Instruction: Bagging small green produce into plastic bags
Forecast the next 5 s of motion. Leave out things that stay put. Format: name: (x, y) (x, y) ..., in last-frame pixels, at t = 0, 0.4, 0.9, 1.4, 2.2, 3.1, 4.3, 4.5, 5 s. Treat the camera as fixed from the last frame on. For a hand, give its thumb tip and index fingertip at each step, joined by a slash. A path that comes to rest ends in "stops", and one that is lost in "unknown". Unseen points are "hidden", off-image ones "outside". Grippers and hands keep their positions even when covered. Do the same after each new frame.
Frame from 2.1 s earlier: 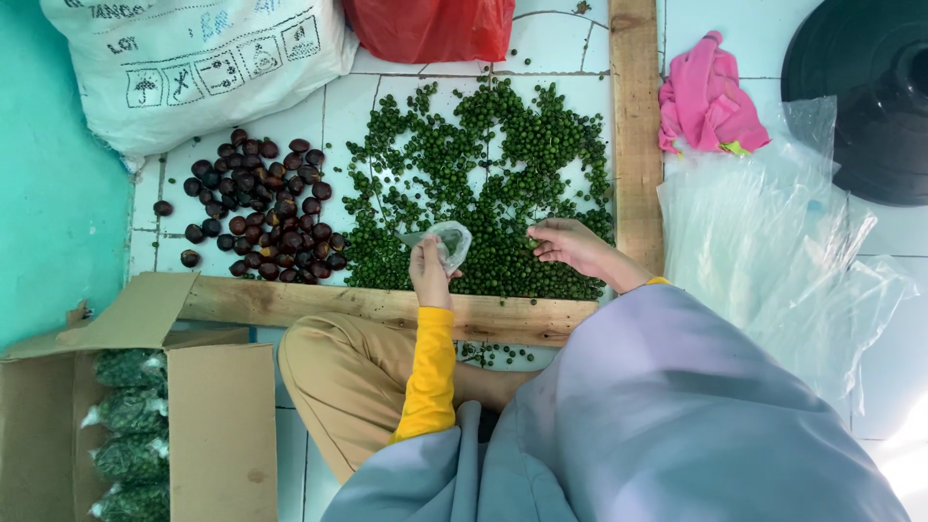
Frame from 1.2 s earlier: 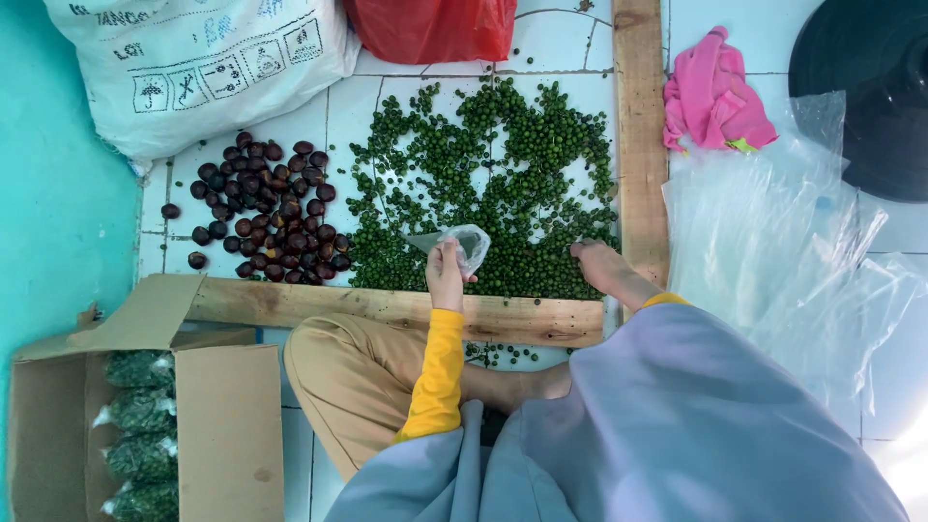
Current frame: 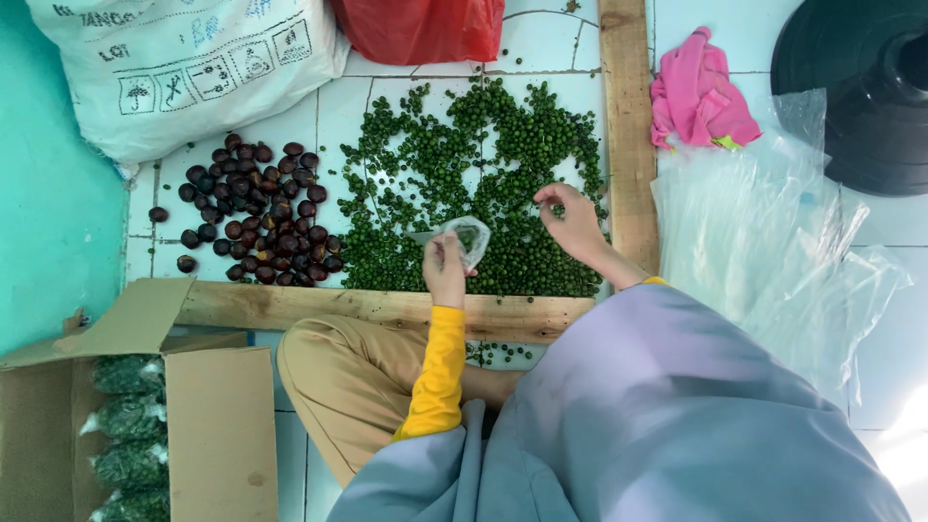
small clear plastic bag: (460, 239) (406, 237) (465, 242) (467, 245) (457, 245) (473, 244) (471, 243) (478, 247) (435, 244)
handful of small green berries: hidden hidden (560, 239) (498, 242) hidden hidden hidden hidden hidden
left hand: (449, 235)/(453, 241) (399, 232)/(401, 242) (494, 237)/(490, 248) (480, 241)/(483, 247) (453, 241)/(452, 251) (461, 238)/(461, 245) (498, 244)/(498, 250) (490, 243)/(491, 249) (422, 238)/(420, 245)
right hand: (540, 209)/(534, 200) (559, 263)/(548, 248) (548, 236)/(536, 230) (518, 247)/(498, 232) (577, 266)/(567, 257) (534, 254)/(526, 242) (528, 263)/(509, 246) (524, 245)/(511, 223) (563, 289)/(550, 266)

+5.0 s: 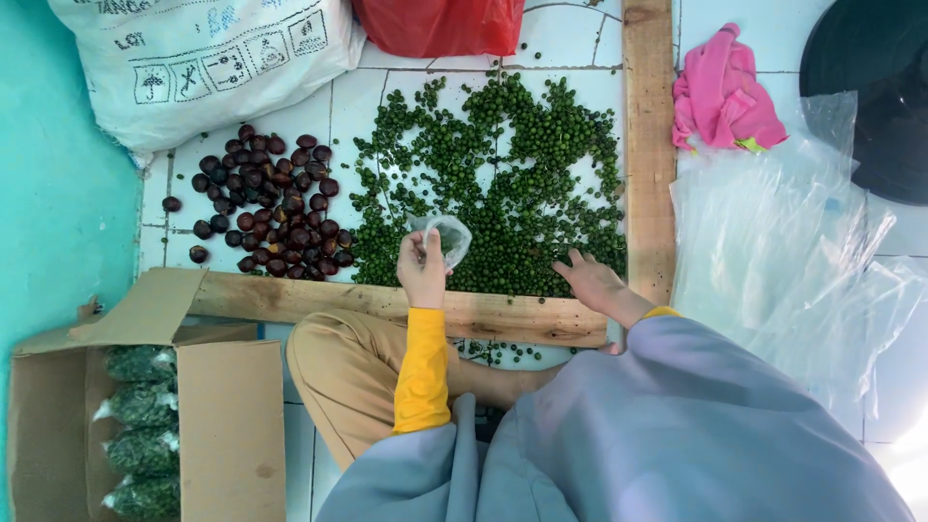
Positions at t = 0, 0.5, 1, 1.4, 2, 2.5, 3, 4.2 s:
small clear plastic bag: (444, 239) (476, 246) (471, 244) (438, 241) (479, 247) (477, 247) (460, 248) (482, 255)
left hand: (431, 232)/(429, 240) (511, 246)/(508, 253) (476, 241)/(479, 246) (419, 236)/(424, 241) (514, 243)/(511, 250) (481, 243)/(486, 249) (442, 244)/(450, 247) (474, 251)/(480, 259)
right hand: (573, 287)/(560, 263) (563, 244)/(561, 239) (515, 236)/(497, 224) (558, 277)/(545, 239) (553, 244)/(550, 236) (549, 233)/(525, 220) (564, 283)/(551, 264) (573, 290)/(582, 260)

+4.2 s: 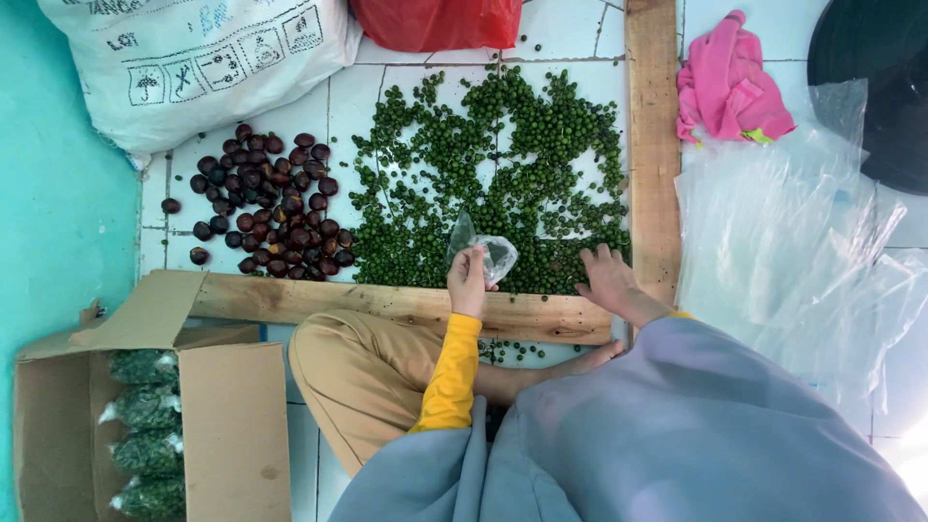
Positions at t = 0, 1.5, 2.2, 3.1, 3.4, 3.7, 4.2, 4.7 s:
small clear plastic bag: (484, 252) (492, 249) (497, 242) (494, 243) (497, 244) (496, 244) (452, 243) (488, 241)
handful of small green berries: hidden (583, 242) (546, 243) hidden hidden hidden hidden hidden
handful of small green berries: hidden hidden hidden (595, 249) (562, 256) hidden hidden hidden
left hand: (476, 248)/(482, 257) (494, 241)/(497, 248) (508, 231)/(508, 240) (505, 237)/(501, 246) (523, 241)/(523, 249) (518, 239)/(516, 245) (429, 237)/(437, 239) (497, 236)/(500, 239)
right hand: (577, 286)/(585, 256) (576, 226)/(564, 221) (534, 241)/(525, 226) (590, 242)/(587, 237) (564, 248)/(550, 240) (559, 240)/(547, 225) (586, 274)/(579, 254) (567, 250)/(559, 246)

